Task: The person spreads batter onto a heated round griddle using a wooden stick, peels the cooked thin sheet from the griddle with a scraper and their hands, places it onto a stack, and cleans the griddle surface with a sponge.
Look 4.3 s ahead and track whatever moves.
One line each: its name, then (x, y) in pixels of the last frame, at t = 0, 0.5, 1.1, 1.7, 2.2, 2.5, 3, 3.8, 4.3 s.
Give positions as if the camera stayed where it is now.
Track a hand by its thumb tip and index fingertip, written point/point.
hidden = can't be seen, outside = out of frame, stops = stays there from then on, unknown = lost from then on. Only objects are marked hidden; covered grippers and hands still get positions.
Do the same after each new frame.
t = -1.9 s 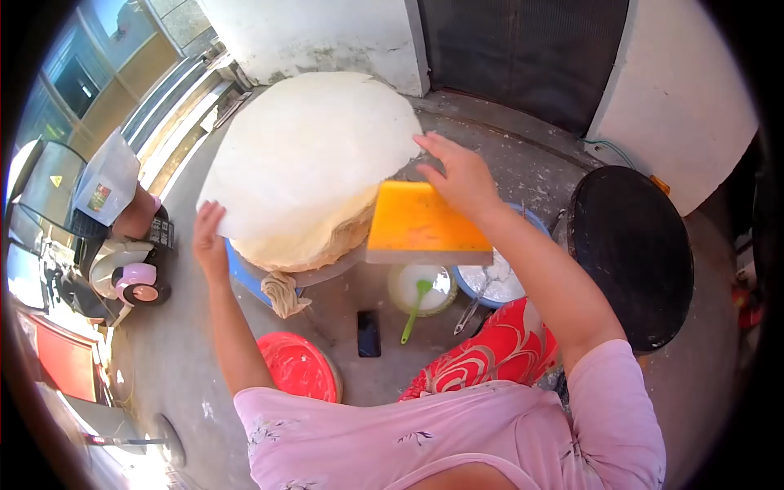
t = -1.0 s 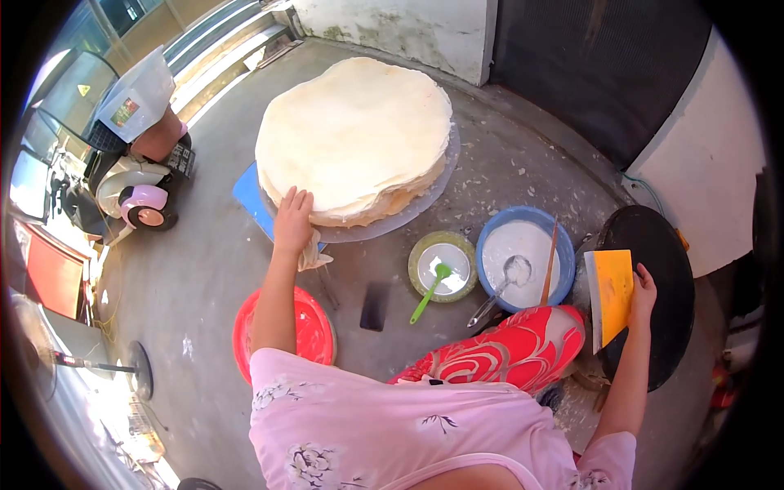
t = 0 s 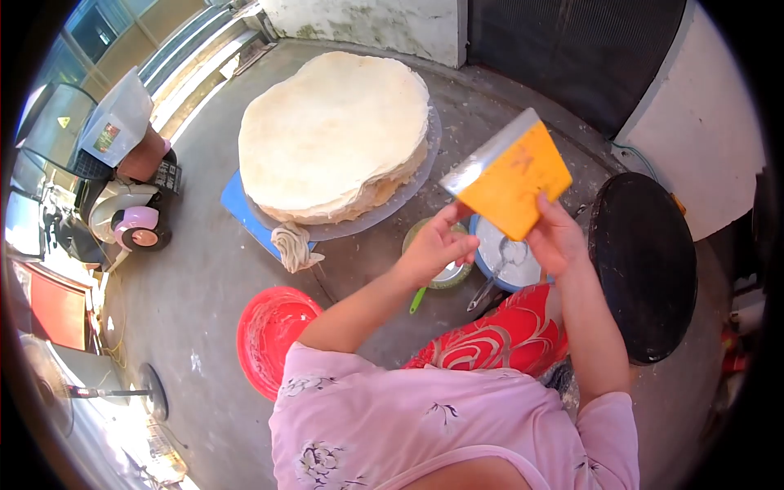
orange scraper with metal blade: (511, 175) (338, 158) (349, 162) stops
long wooden spreading stick: (545, 260) (545, 260) (540, 254) (640, 273) (622, 294) (623, 295) (618, 298) stops
metal ladle: (497, 272) (497, 272) (497, 272) (498, 268) (519, 244) (510, 245) (520, 248) (529, 232) (506, 245)
left hand: (475, 233)/(475, 205) (322, 169)/(327, 170) (402, 250)/(400, 238) (481, 280)/(484, 289) (504, 270)/(502, 273) (494, 268)/(488, 267) (507, 264)/(499, 268) (514, 257)/(515, 262) (490, 263)/(483, 264)
right hand: (544, 193)/(530, 180) (589, 235)/(583, 229) (532, 293)/(522, 290) (623, 348)/(624, 343) (608, 370)/(609, 366) (609, 370)/(610, 365) (605, 373)/(606, 369) stops

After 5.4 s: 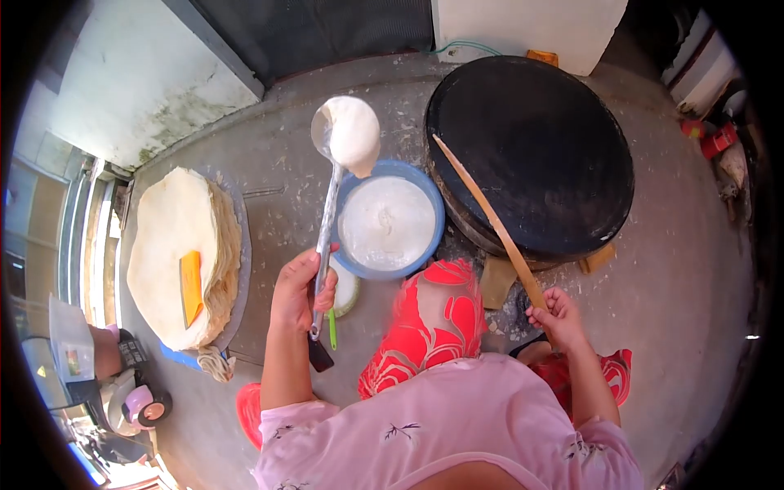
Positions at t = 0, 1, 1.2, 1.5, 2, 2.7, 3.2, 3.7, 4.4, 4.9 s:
long wooden spreading stick: (496, 223) (506, 151) (506, 155) (521, 153) (518, 136) (510, 131) (515, 125) (527, 118) (530, 127) (565, 108)
metal ladle: (332, 196) (444, 140) (440, 134) (445, 122) (458, 58) (384, 213) (385, 228) stops
left hand: (313, 254)/(333, 249) (450, 171)/(448, 163) (447, 172)/(442, 162) (448, 143)/(451, 141) (445, 76)/(473, 69) (377, 236)/(394, 225) (379, 247)/(393, 237) stops
right hand: (534, 308)/(535, 296) (541, 209)/(538, 182) (539, 212)/(536, 187) (559, 216)/(556, 190) (536, 167)/(528, 142) (531, 166)/(525, 147) (536, 162)/(532, 141) (536, 147)/(538, 129) (541, 161)/(544, 138) (566, 143)/(572, 123)

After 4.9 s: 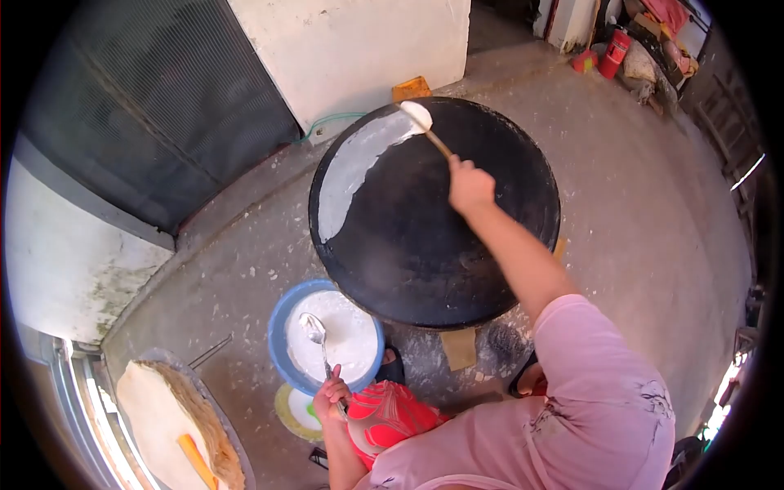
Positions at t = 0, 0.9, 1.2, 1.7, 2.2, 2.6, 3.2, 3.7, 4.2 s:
long wooden spreading stick: (443, 149) (500, 171) (521, 150) (493, 160) (517, 171) (457, 196) (470, 199) (423, 246) (426, 298)
metal ladle: (325, 355) (314, 359) (298, 361) (306, 360) (306, 364) (306, 365) (306, 364) (306, 364) (300, 371)
left hand: (326, 380)/(335, 368) (318, 378)/(327, 366) (301, 385)/(309, 370) (312, 391)/(324, 373) (311, 390)/(326, 373) (313, 390)/(327, 375) (313, 391)/(327, 376) (313, 390)/(327, 376) (306, 393)/(320, 381)
right hand: (460, 187)/(458, 161) (521, 207)/(520, 188) (536, 173)/(530, 159) (516, 176)/(504, 169) (531, 193)/(529, 187) (470, 205)/(465, 198) (483, 223)/(477, 216) (454, 257)/(446, 249) (467, 322)/(459, 311)

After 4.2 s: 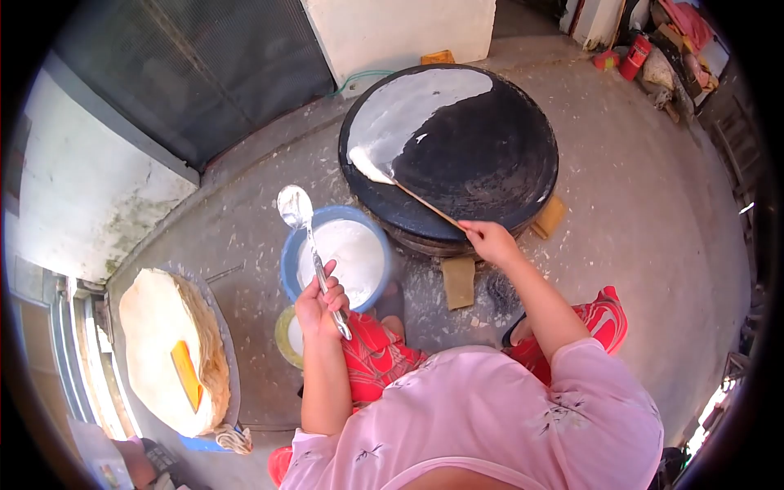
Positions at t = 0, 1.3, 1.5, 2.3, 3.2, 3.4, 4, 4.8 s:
long wooden spreading stick: (432, 208) (379, 242) (397, 239) (443, 264) (464, 266) (526, 235) (524, 249) (537, 151)
metal ladle: (314, 251) (295, 266) (297, 268) (303, 268) (325, 255) (328, 253) (342, 241) (353, 225)
left hand: (315, 276)/(330, 263) (298, 291)/(315, 278) (299, 290)/(314, 278) (302, 289)/(319, 278) (320, 276)/(338, 266) (324, 275)/(344, 265) (339, 264)/(357, 252) (350, 250)/(367, 237)
right hand: (467, 234)/(461, 225) (384, 275)/(393, 242) (394, 267)/(404, 232) (438, 297)/(449, 260) (486, 291)/(482, 271) (529, 267)/(528, 247) (536, 266)/(529, 246) (560, 173)/(550, 160)

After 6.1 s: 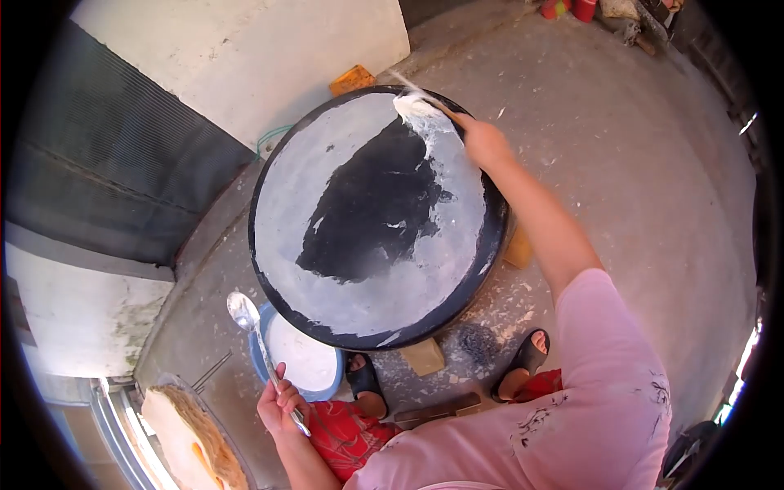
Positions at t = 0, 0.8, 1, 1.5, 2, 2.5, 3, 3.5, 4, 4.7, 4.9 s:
long wooden spreading stick: (447, 111) (443, 186) (452, 191) (388, 234) (395, 234) (365, 319) (358, 329) (419, 240) (460, 216) (457, 239) (444, 267)
metal ladle: (265, 354) (254, 379) (252, 381) (249, 385) (248, 386) (248, 387) (249, 388) stops
left hand: (269, 380)/(280, 365) (261, 400)/(271, 387) stops
right hand: (464, 133)/(451, 118) (462, 201)/(454, 192) (465, 202)/(459, 193) (417, 241)/(410, 231) (418, 251)/(412, 240) (388, 335)/(367, 320) (397, 343)/(377, 329) (447, 269)/(428, 248) (478, 254)/(476, 231) (467, 249)/(461, 234) (465, 275)/(456, 260)

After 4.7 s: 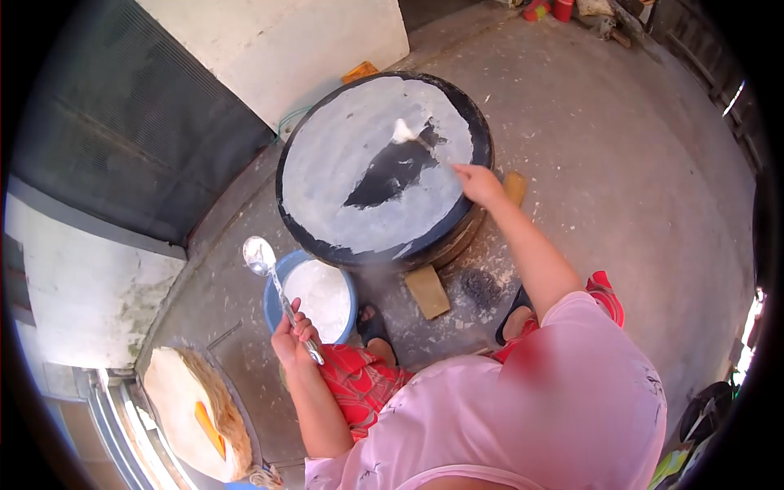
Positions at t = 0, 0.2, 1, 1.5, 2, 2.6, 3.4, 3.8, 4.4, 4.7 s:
long wooden spreading stick: (452, 168) (444, 182) (445, 210) (432, 218) (441, 220) (480, 174) (446, 223) (443, 244) (494, 192) (508, 200)
right hand: (461, 174)/(455, 165) (460, 186)/(452, 178) (457, 217)/(445, 204) (447, 233)/(436, 211) (467, 230)/(453, 210) (494, 183)/(487, 173) (466, 252)/(452, 234) (470, 268)/(458, 244) (505, 208)/(501, 196) (512, 220)/(506, 212)

